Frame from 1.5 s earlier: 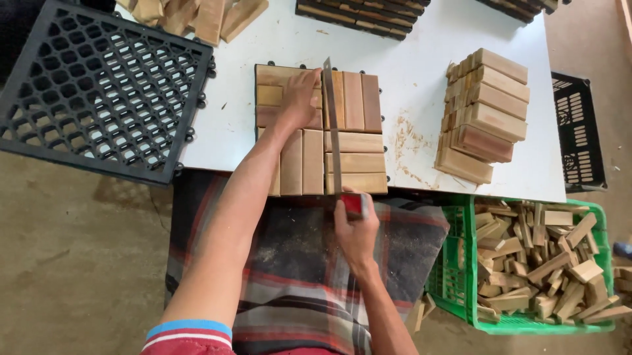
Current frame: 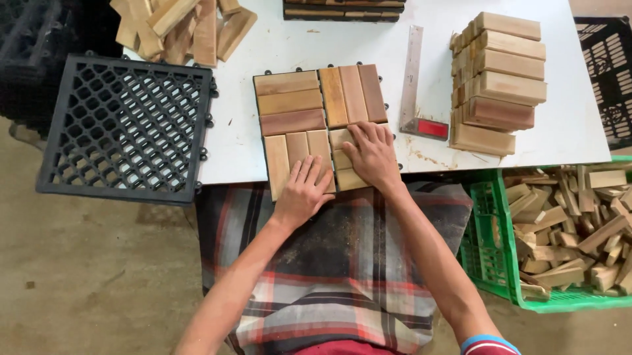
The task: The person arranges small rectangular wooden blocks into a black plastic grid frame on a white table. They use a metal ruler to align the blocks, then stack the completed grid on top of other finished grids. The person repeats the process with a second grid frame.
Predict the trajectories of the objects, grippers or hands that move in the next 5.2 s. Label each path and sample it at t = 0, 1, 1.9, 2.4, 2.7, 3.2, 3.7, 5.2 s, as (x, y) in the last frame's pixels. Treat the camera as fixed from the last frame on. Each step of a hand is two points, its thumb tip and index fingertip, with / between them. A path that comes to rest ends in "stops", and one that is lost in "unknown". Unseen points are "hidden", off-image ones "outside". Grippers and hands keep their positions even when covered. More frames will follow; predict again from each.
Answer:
left hand: (333, 197)/(331, 171) (294, 211)/(282, 148) (301, 195)/(275, 157) (297, 168)/(272, 142) (299, 161)/(274, 144) (300, 165)/(274, 147) (297, 162)/(272, 146) (294, 158)/(276, 138)
right hand: (342, 143)/(349, 126) (293, 164)/(300, 135) (294, 155)/(301, 137) (292, 157)/(301, 138) (293, 157)/(299, 137) (321, 122)/(320, 121) (337, 127)/(327, 121) (347, 145)/(349, 127)

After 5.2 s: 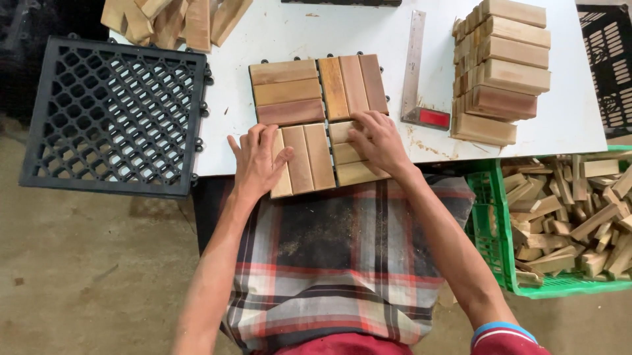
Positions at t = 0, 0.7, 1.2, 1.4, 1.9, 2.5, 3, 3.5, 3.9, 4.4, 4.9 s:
assembled wooden deck tile: (324, 122) (335, 121) (327, 121) (323, 127) (322, 146) (328, 144) (364, 55) outside outside outside outside
left hand: (294, 149)/(274, 128) (292, 189)/(263, 162) (278, 193)/(259, 177) (266, 187)/(260, 177) (255, 193)/(250, 184) (257, 182)/(265, 183) (245, 121)/(264, 118) outside outside outside (301, 79)/(287, 62)
right hand: (348, 136)/(350, 117) (335, 171)/(349, 145) (385, 179)/(400, 161) (389, 184)/(398, 168) (391, 186)/(380, 178) (397, 177)/(378, 179) (443, 131)/(417, 122) outside outside outside (370, 57)/(378, 30)

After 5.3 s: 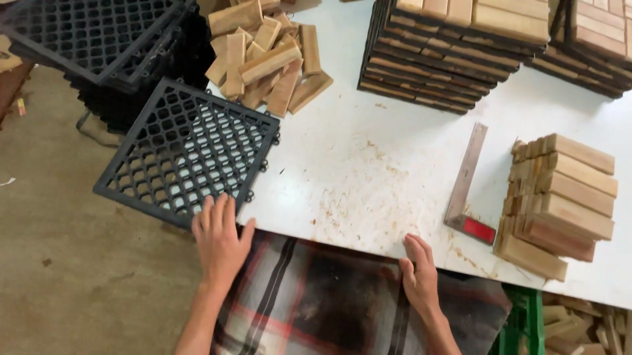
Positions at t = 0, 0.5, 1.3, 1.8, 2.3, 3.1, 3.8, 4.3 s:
black plastic grid frame: (190, 153) (200, 158) (369, 203) (368, 195) stops
light tan wooden block: hidden hidden (534, 259) (534, 259) (534, 259) (498, 267) (389, 252) (385, 258)
golden wooden block: hidden hidden hidden hidden hidden hidden (371, 245) (350, 262)
tan wooden block with darker end: hidden hidden hidden hidden hidden hidden (361, 248) (341, 268)
left hand: (252, 219)/(232, 200) (247, 217)/(225, 213) (346, 273)/(351, 241) (351, 255)/(348, 236) (352, 257)/(350, 235) (357, 258)/(356, 232) (385, 233)/(376, 227) (346, 228)/(358, 239)
right hand: (404, 257)/(405, 237) (377, 283)/(368, 260) (423, 230)/(421, 226) (440, 231)/(455, 218) (466, 243)/(489, 232) (502, 274)/(530, 280) (371, 275)/(387, 252) (387, 270)/(373, 263)

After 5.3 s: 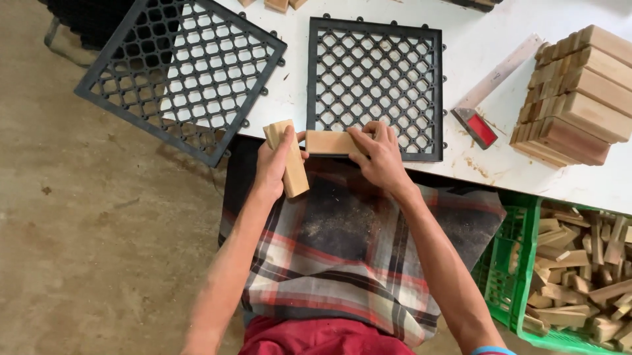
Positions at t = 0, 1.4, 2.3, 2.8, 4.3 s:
light tan wooden block: (336, 143) (358, 140) (358, 140) (358, 140) (337, 146)
golden wooden block: (290, 158) (338, 118) (354, 115) (361, 118) (324, 123)
tan wooden block with darker end: (279, 161) (300, 156) (304, 161) (322, 132) (328, 102)
left hand: (292, 125)/(294, 134) (278, 119)/(298, 131) (299, 121)/(315, 134) (285, 97)/(325, 105) (378, 118)/(378, 94)
right hand: (351, 158)/(350, 131) (367, 128)/(361, 109) (379, 128)/(377, 111) (328, 165)/(338, 124) (351, 126)/(367, 96)

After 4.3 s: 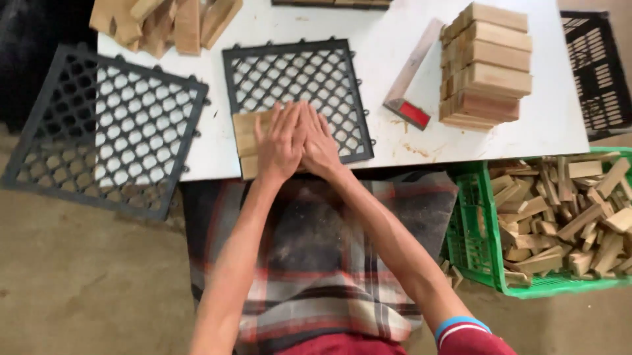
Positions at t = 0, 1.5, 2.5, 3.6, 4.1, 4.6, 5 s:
light tan wooden block: (265, 165) (281, 161) stops
reddish wooden block: (490, 106) (485, 113) (358, 124) (338, 147) (336, 157) (350, 154) (350, 154)
yellow-brown wooden block: hidden (474, 125) (343, 130) (269, 156) (264, 153) (311, 153) (317, 157)
pale wooden block: hidden hidden (334, 134) (261, 163) (255, 160) (293, 171) (289, 179)
pinkish-brown wooden block: hidden hidden (328, 168) (242, 160) (234, 156) (270, 162) (266, 168)
left hand: (306, 127)/(301, 104) (461, 112)/(445, 94) (286, 209)/(303, 145) (247, 138)/(259, 132) (242, 133)/(253, 130) (286, 145)/(280, 138) (281, 148)/(285, 145)
right hand: (290, 139)/(296, 108) (507, 117)/(507, 116) (383, 134)/(362, 132) (350, 160)/(343, 132) (354, 170)/(351, 144) (321, 175)/(323, 144) (326, 178)/(327, 146)

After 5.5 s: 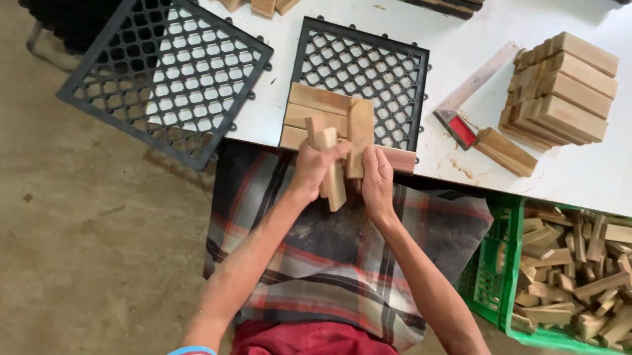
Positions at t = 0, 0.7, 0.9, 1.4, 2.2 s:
yellow-brown wooden block: (360, 138) (324, 122) (314, 127) (280, 84) hidden
pale wooden block: (332, 170) (316, 173) (306, 176) (288, 138) (338, 140)
pinkish-brown wooden block: (319, 150) (296, 157) (283, 158) (260, 122) (304, 148)
left hand: (354, 147)/(340, 139) (324, 142)/(318, 138) (310, 146)/(307, 139) (281, 94)/(279, 100) (312, 127)/(323, 118)
right hand: (374, 148)/(360, 163) (325, 147)/(327, 143) (333, 140)/(322, 141) (299, 88)/(290, 101) (336, 160)/(343, 126)

